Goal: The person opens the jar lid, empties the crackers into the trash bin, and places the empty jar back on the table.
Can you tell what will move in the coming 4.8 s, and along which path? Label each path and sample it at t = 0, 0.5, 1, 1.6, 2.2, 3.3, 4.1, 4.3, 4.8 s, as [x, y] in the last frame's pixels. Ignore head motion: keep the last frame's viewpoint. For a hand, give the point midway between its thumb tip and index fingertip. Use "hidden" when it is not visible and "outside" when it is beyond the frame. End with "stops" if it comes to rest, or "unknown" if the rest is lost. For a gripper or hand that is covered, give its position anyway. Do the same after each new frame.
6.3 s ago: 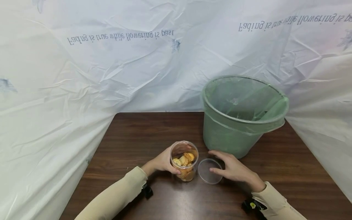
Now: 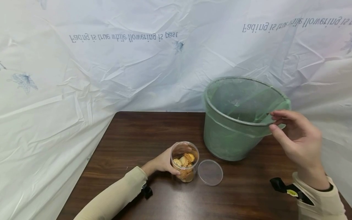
right hand: [277, 122] [281, 116] [285, 110] [287, 105] [288, 101] [287, 97] stops

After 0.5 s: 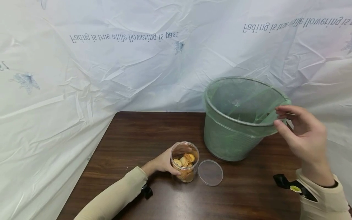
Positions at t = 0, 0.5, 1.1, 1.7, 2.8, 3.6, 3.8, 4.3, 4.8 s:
right hand: [282, 116] [285, 111] [287, 105] [288, 102] [288, 97] stops

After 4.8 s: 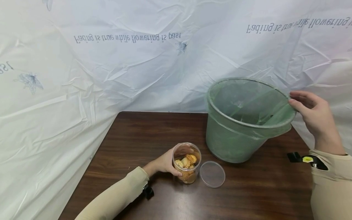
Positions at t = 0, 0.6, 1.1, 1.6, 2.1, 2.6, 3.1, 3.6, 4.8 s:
clear plastic jar of crackers: [187, 163] [187, 163] [187, 163] [187, 163] [187, 163] [187, 163] [187, 163] [188, 162] [185, 153]
left hand: [188, 161] [188, 162] [188, 161] [188, 161] [188, 162] [188, 161] [188, 161] [189, 160] [185, 152]

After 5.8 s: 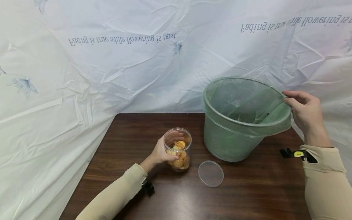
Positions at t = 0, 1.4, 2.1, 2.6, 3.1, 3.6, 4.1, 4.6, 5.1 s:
clear plastic jar of crackers: [178, 149] [177, 139] [175, 135] [175, 132] [175, 130] [176, 127] [177, 126] [178, 125] [178, 124]
left hand: [181, 145] [178, 135] [176, 131] [177, 129] [177, 127] [178, 125] [179, 123] stops

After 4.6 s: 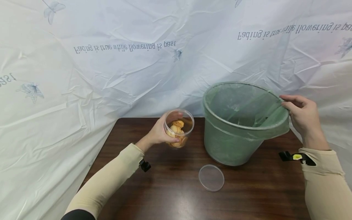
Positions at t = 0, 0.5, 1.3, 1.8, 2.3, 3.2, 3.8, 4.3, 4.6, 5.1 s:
clear plastic jar of crackers: [178, 128] [178, 127] [181, 124] [182, 122] [182, 121] [183, 116] [182, 112] [182, 110] [183, 108] [183, 105]
left hand: [180, 126] [180, 125] [183, 122] [185, 119] [184, 118] [184, 112] [184, 109] [184, 107] [185, 104] [186, 101]

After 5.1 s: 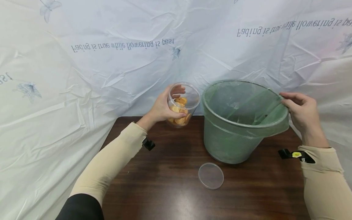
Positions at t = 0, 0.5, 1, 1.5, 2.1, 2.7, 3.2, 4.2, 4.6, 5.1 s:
clear plastic jar of crackers: [182, 104] [182, 100] [184, 97] [185, 95] [187, 92] [191, 89] [193, 89] [197, 86] stops
left hand: [185, 99] [186, 96] [188, 93] [189, 90] [193, 87] [198, 84] [200, 83] [205, 80] stops

